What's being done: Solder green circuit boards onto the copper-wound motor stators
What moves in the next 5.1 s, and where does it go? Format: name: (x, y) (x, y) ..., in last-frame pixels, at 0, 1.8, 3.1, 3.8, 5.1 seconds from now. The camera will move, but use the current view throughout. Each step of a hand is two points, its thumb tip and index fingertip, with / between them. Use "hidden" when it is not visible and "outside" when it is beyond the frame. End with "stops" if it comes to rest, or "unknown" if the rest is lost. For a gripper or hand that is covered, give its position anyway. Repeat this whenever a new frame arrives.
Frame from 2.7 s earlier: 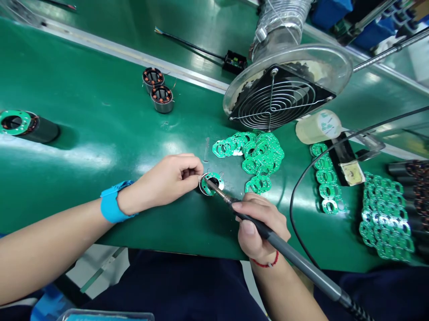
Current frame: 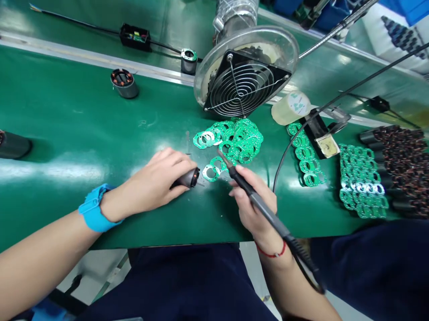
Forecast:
soldering iron: (258, 202) (259, 232) (219, 183) (211, 188) (221, 190)
copper-wound motor stator: (188, 178) (195, 173) (192, 175) stops
green ring circuit board: (211, 173) (211, 173) (194, 172) stops
left hand: (189, 185)/(196, 173) (192, 176)/(205, 168) (190, 182)/(193, 168) (189, 165)/(189, 170) (179, 163)/(180, 170)
right hand: (230, 186)/(228, 168) (228, 214)/(230, 205) (200, 171)/(196, 154) (193, 185)/(185, 158) (287, 192)/(265, 182)

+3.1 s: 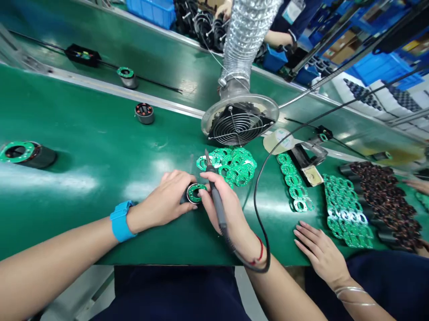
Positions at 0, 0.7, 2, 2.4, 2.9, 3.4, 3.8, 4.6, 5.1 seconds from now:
soldering iron: (218, 203) (212, 208) (219, 210) (211, 207) (220, 216) (249, 226) (213, 211) (213, 221) (244, 229)
left hand: (191, 201)/(195, 187) (193, 185)/(192, 189) (184, 182)/(184, 189) (185, 188)/(187, 187) (186, 186)/(187, 192) (186, 186)/(186, 190) (187, 186)/(186, 190) (191, 189)/(188, 192) (187, 189)/(185, 194)
right hand: (202, 191)/(200, 176) (195, 203)/(192, 179) (278, 216)/(258, 206) (193, 199)/(196, 178) (204, 202)/(197, 187) (232, 217)/(229, 200) (201, 201)/(197, 180) (196, 204)/(190, 188) (227, 220)/(214, 208)

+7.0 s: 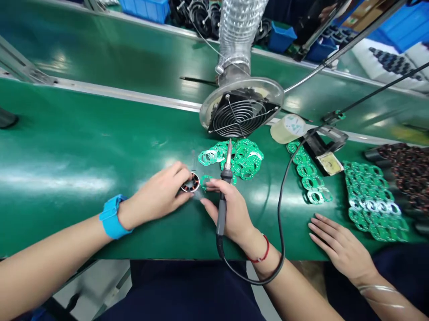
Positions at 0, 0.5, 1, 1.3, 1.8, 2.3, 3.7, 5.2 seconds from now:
soldering iron: (223, 202) (255, 210) (262, 229) (259, 227) (252, 235) (228, 215) (218, 205) (227, 207)
copper-wound motor stator: (189, 183) (185, 189) (190, 184) (191, 183) (191, 182) (191, 184) (194, 193) (195, 194)
green ring circuit board: (207, 183) (208, 182) (208, 182) (208, 182) (208, 182) (208, 183) (198, 192) (198, 193)
left hand: (188, 188)/(189, 180) (182, 194)/(192, 185) (191, 190)/(199, 179) (191, 188)/(198, 179) (189, 187)/(200, 179) (190, 188)/(199, 180) (188, 181)/(189, 187) (186, 186)/(185, 190)
right hand: (206, 196)/(206, 181) (234, 192)/(234, 175) (236, 212)/(235, 207) (232, 212)/(231, 206) (230, 217)/(228, 209) (217, 199)/(210, 187) (199, 200)/(195, 177) (212, 201)/(207, 179)

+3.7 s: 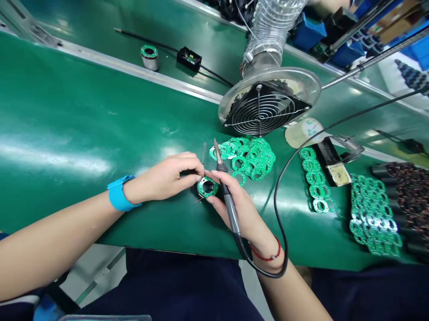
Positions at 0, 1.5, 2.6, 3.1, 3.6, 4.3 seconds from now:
soldering iron: (229, 203) (246, 213) (229, 219) (267, 235) (232, 210) (230, 219)
right hand: (209, 195)/(208, 170) (225, 198)/(224, 174) (212, 195)/(207, 182) (242, 215)/(229, 205) (215, 197)/(212, 174) (212, 196)/(209, 181)

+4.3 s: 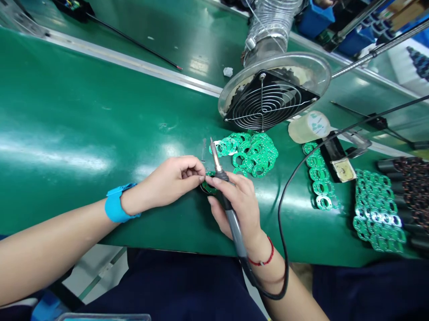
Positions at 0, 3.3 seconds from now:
soldering iron: (231, 216) (359, 165)

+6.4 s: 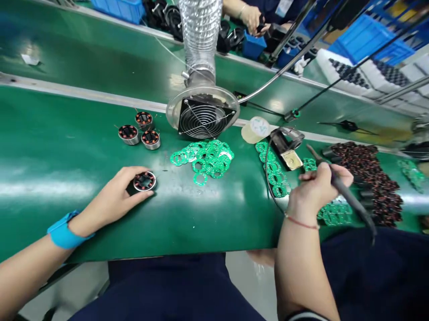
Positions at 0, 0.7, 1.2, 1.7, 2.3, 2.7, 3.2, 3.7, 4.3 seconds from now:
soldering iron: (338, 183) (213, 205) (238, 216) (235, 220) (227, 224) (214, 225) (222, 233) (223, 238) (223, 240)
green ring circuit board: (200, 179) (189, 181) stops
copper-wound motor stator: (143, 182) (167, 180) (172, 177) stops
left hand: (152, 185)/(148, 170) (168, 189)/(175, 173) (173, 184)/(179, 172) stops
right hand: (315, 163)/(320, 161) (195, 189)/(187, 179) (210, 202)/(209, 197) (206, 204)/(205, 199) (203, 208)/(204, 195) (190, 204)/(188, 189) (197, 209)/(189, 202) (197, 212)/(192, 206) (200, 213)/(195, 203)

